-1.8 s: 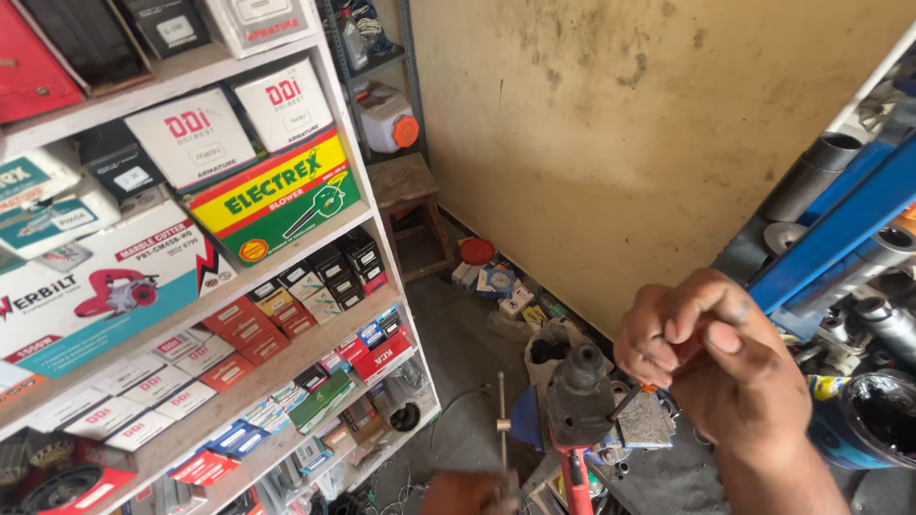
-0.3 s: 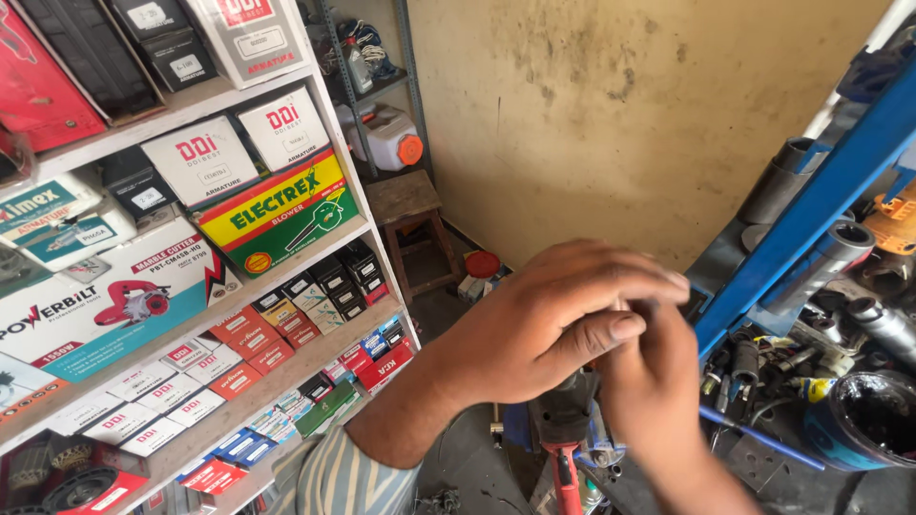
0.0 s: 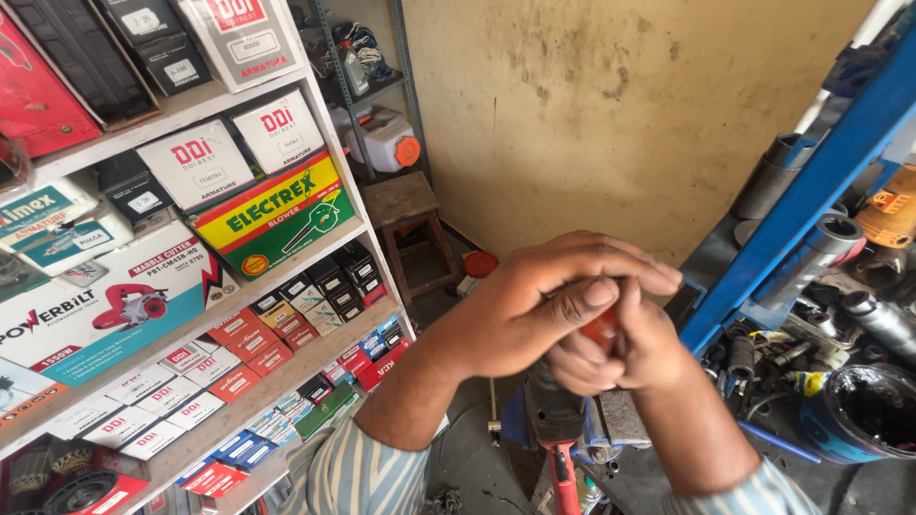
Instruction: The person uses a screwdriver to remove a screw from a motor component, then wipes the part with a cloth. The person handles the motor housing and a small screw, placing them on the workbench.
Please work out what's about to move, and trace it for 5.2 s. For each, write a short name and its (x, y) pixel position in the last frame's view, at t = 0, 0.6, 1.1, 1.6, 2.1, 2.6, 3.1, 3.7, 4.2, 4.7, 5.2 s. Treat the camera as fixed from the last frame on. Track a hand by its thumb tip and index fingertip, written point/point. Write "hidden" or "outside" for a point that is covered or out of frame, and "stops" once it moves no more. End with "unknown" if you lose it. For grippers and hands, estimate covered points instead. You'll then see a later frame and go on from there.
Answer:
orange-handled screwdriver: (598, 329) (587, 326) (609, 318) (603, 331) (596, 343) (601, 340) (606, 336) (588, 313) (591, 326) (597, 345) (594, 340)
left hand: (609, 302)/(648, 294) (624, 344)/(643, 320) (629, 335)/(655, 299) (650, 348)/(648, 282) (626, 359)/(662, 347) (670, 360)/(683, 286) (631, 339)/(642, 264) (605, 347)/(653, 261) (614, 325)/(661, 278) (613, 352)/(665, 298) (623, 338)/(653, 273)
right hand: (624, 283)/(590, 350) (588, 369)/(618, 313) (553, 353)/(556, 317) (622, 364)/(597, 337) (599, 378)/(562, 348) (560, 378)/(576, 328) (555, 404)/(569, 337) (571, 364)/(587, 324) (589, 370)/(572, 336) (625, 358)/(580, 350) (627, 356)/(578, 367)

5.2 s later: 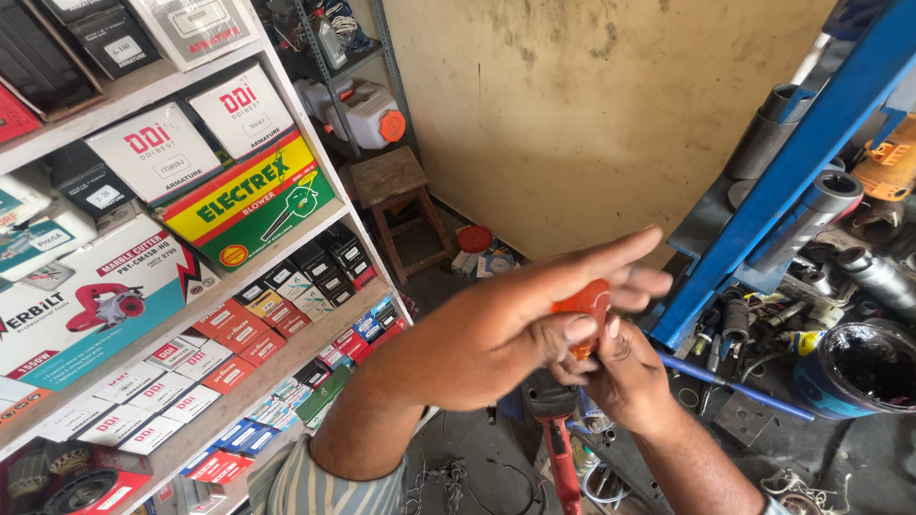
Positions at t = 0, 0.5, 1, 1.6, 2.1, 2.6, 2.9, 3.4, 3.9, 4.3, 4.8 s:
orange-handled screwdriver: (582, 318) (584, 317) (572, 325) (579, 329) (584, 316) (592, 317) (583, 303) (465, 324) (546, 327) (539, 322) (547, 314)
left hand: (610, 320)/(641, 248) (607, 331)/(629, 235) (596, 389)/(612, 326) (592, 376)/(600, 369) (596, 364)/(589, 349) (600, 364)/(599, 342) (584, 352)/(585, 333) (512, 358)/(510, 353) (531, 375)/(549, 361) (529, 378)/(546, 358) (544, 374)/(541, 362)
right hand: (619, 330)/(570, 344) (609, 333)/(569, 326) (576, 372)/(568, 357) (580, 391)/(575, 367) (573, 388)/(576, 369) (581, 384)/(585, 368) (584, 394)/(584, 371) (583, 398)/(577, 377) (615, 343)/(602, 315) (548, 304)/(519, 279) (506, 336)/(520, 312)

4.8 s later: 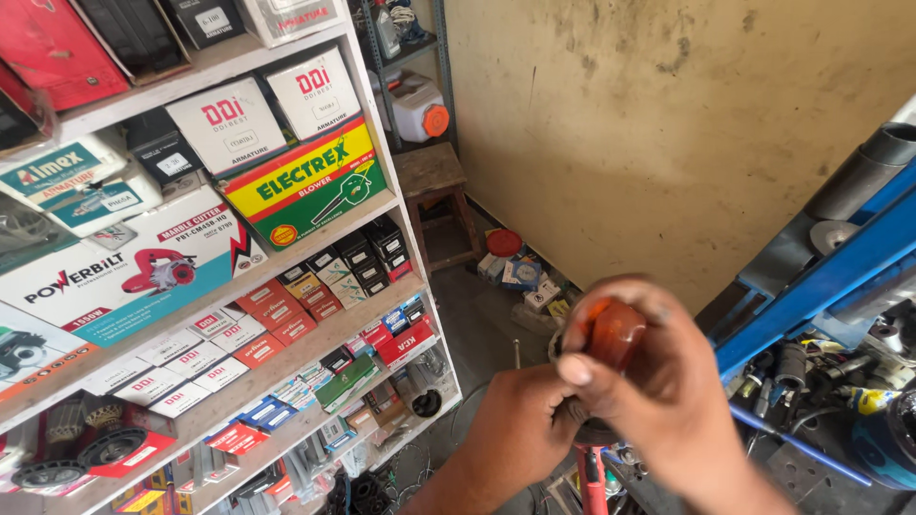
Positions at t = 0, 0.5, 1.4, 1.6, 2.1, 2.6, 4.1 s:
orange-handled screwdriver: (611, 340) (616, 348) (608, 352) (603, 334) (590, 349) (600, 353) (511, 302)
left hand: (593, 401)/(591, 388) (586, 400)/(569, 274) (620, 359)/(670, 279) (643, 358)/(654, 289) (671, 365)/(673, 285) (635, 400)/(643, 283) (556, 352)/(562, 349)
right hand: (580, 363)/(589, 337) (651, 379)/(594, 362) (614, 377)/(594, 347) (597, 385)/(600, 347) (598, 388)/(581, 384) (618, 374)/(580, 388) (636, 497)/(644, 479)

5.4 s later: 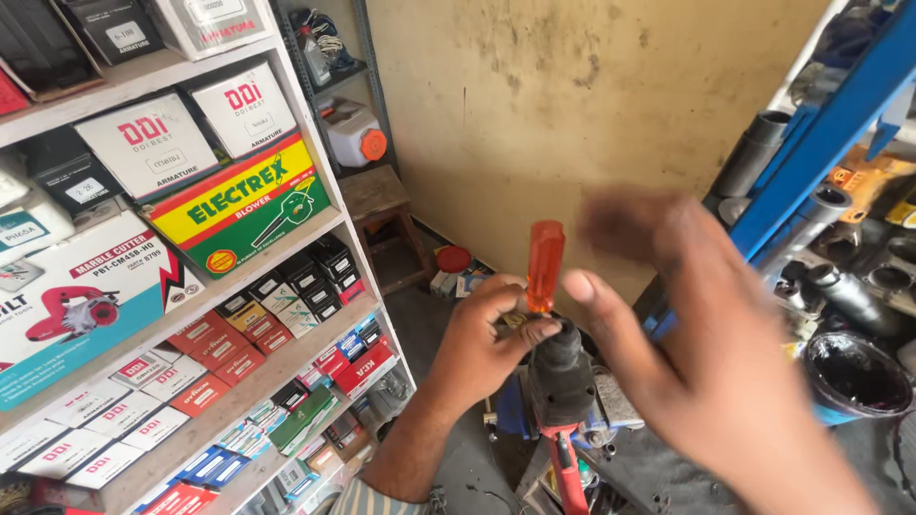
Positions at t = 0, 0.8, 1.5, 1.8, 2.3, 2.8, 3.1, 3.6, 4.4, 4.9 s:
orange-handled screwdriver: (542, 279) (568, 291) (557, 280) (551, 275) (580, 265) (570, 277) (565, 282) (559, 289) (554, 309) hidden
left hand: (556, 331)/(547, 307) (590, 420)/(585, 321) (589, 427)/(572, 319) (590, 422)/(569, 326) (589, 426)/(565, 325) (582, 427)/(560, 321) (587, 417)/(565, 314) (503, 299)/(541, 222) (556, 300)/(569, 257) (574, 302)/(528, 255)
right hand: (593, 285)/(632, 197) (589, 264)/(551, 293) (540, 256)/(533, 280) (560, 242)/(534, 297) (578, 227)/(571, 286) (566, 233)/(564, 292) (559, 249)/(514, 274) (522, 294)/(530, 306) (501, 318)/(544, 291) (504, 321)/(519, 297)

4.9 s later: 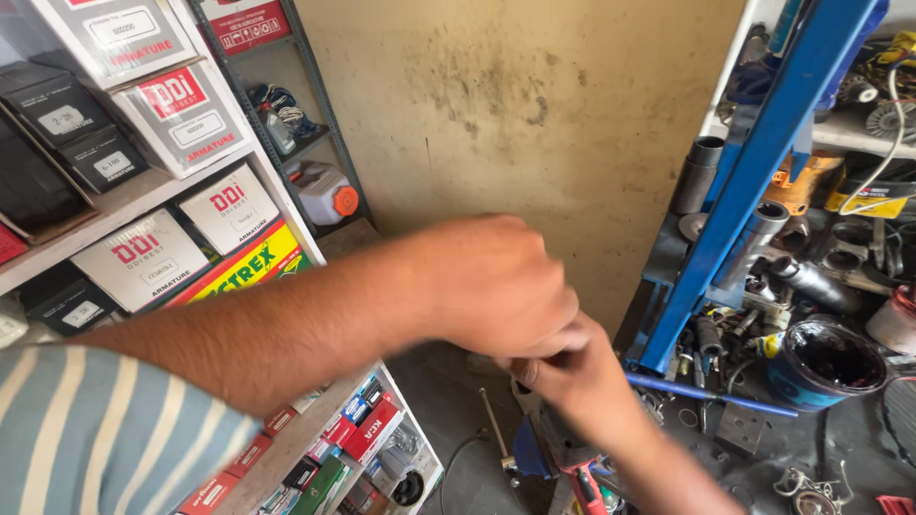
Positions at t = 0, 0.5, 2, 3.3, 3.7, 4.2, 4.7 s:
orange-handled screwdriver: hidden hidden (531, 316) (522, 345) (504, 334) (625, 277) (567, 306)
left hand: (568, 346)/(519, 307) (566, 339)/(597, 330) (578, 331)/(551, 273) (538, 390)/(535, 381) (533, 400)/(513, 359) (611, 367)/(594, 338) (588, 364)/(567, 345)
right hand: (507, 368)/(516, 342) (535, 373)/(520, 313) (540, 378)/(541, 339) (527, 383)/(523, 366) (532, 367)/(522, 358) (624, 323)/(612, 313) (582, 350)/(580, 337)

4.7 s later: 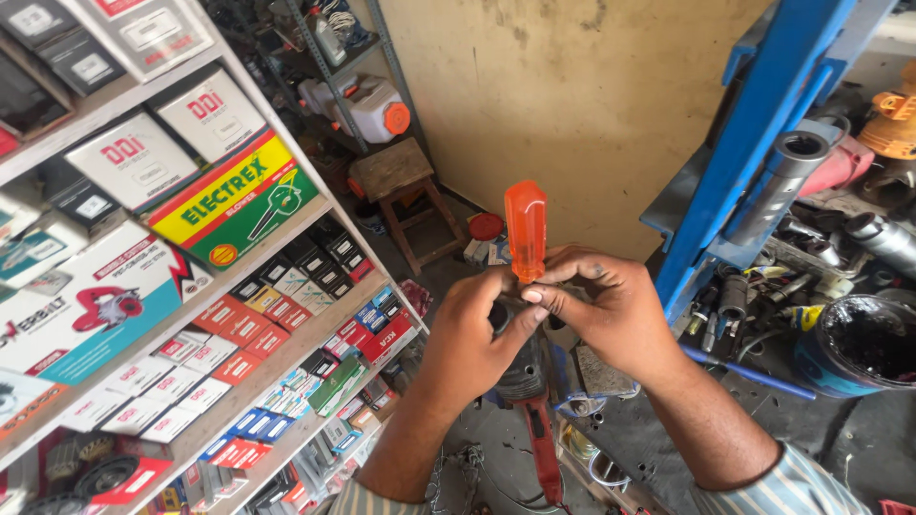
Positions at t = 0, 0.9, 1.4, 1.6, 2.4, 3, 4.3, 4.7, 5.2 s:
orange-handled screwdriver: (527, 246) (497, 248) (514, 236) (501, 243) (488, 237) (478, 252) (724, 489) (784, 502) (784, 502)
left hand: (537, 310)/(522, 287) (555, 377)/(500, 295) (556, 378)/(504, 295) (559, 379)/(506, 297) (533, 308)/(535, 276) (535, 315)/(524, 285) (520, 418)/(509, 334) (531, 400)/(490, 300) (501, 309)/(504, 282)
right hand: (533, 294)/(534, 280) (545, 207)/(506, 239) (520, 220)/(523, 213) (532, 232)/(532, 222) (530, 186)/(504, 250) (468, 292)/(496, 216) outside/(651, 511) (614, 458)/(623, 419) (499, 402)/(519, 324)

